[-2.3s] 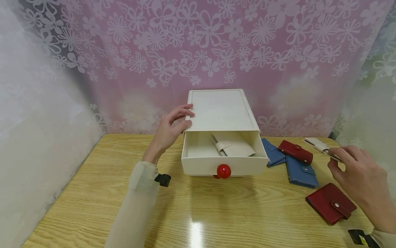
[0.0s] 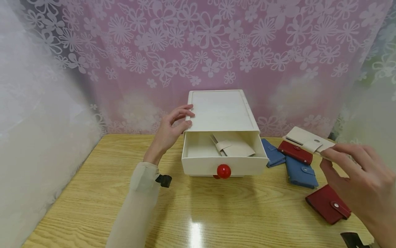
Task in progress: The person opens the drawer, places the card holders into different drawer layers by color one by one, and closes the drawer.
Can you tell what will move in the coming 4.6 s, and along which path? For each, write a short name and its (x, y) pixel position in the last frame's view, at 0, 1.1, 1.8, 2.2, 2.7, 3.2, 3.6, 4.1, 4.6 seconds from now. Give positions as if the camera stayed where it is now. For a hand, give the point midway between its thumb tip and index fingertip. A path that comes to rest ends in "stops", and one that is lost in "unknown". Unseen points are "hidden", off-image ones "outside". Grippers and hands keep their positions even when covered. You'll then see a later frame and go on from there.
cream card holder: (309, 141) (299, 143) (292, 146) (287, 145) (275, 145) (263, 144) (250, 143) (241, 142) (234, 139)
right hand: (328, 155) (321, 159) (312, 160) (308, 158) (296, 157) (284, 154) (271, 149) (259, 150) (251, 144)

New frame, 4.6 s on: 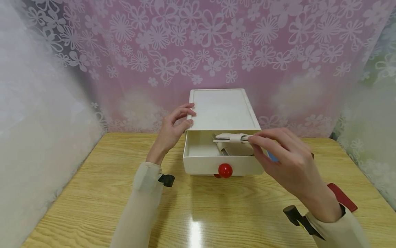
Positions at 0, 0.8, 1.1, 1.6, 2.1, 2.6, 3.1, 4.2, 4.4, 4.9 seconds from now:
cream card holder: (236, 138) (230, 139) (227, 138) (226, 139) (230, 145) stops
right hand: (254, 143) (242, 146) (240, 146) (236, 149) (239, 152) (241, 170) (231, 181) (229, 173) stops

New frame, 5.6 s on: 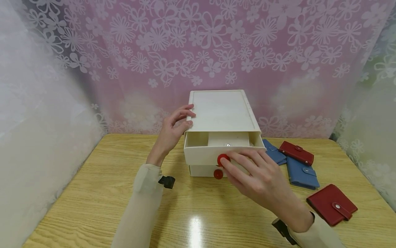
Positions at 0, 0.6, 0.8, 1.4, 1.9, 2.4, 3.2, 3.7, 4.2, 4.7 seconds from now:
white drawer with red knob: (223, 150) (224, 148) (224, 147) (223, 145) (222, 143) stops
right hand: (227, 166) (226, 162) (226, 161) (226, 158) (224, 153) (225, 153) (225, 151) (226, 152) (228, 170) (225, 170)

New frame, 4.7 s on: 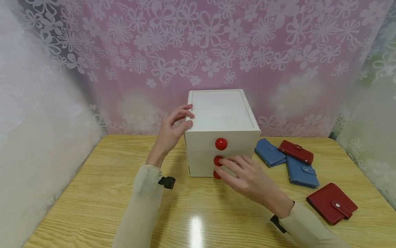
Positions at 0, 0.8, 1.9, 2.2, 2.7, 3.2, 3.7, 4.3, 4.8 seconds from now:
white drawer with red knob: (219, 158) (219, 159) (219, 161) (220, 162) (220, 164) (220, 167) (221, 168) (221, 170) (221, 172)
right hand: (224, 170) (221, 165) (221, 170) (221, 173) (222, 177) (222, 180) (222, 183) (223, 187) (222, 191)

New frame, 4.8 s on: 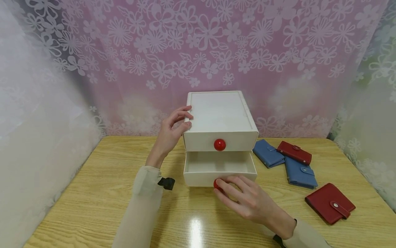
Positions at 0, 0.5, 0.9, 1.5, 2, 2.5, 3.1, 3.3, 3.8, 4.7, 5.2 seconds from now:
red card holder: (330, 203) (330, 203) (330, 203) (330, 203) (330, 203) (330, 203) (330, 203) (330, 203) (330, 203) (330, 203) (317, 199)
right hand: (221, 191) (222, 193) (227, 195) (239, 190) (253, 185) (268, 179) (279, 178) (282, 177) (289, 178) (303, 186) (309, 188)

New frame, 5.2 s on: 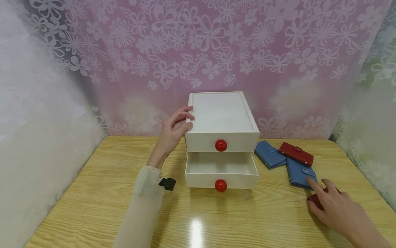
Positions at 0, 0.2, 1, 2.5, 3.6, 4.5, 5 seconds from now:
red card holder: (319, 200) (323, 192) (325, 187) (314, 171) hidden (277, 166) (270, 166)
right hand: (311, 190) (311, 186) (319, 190) (329, 180) (317, 180) (296, 183) (287, 187)

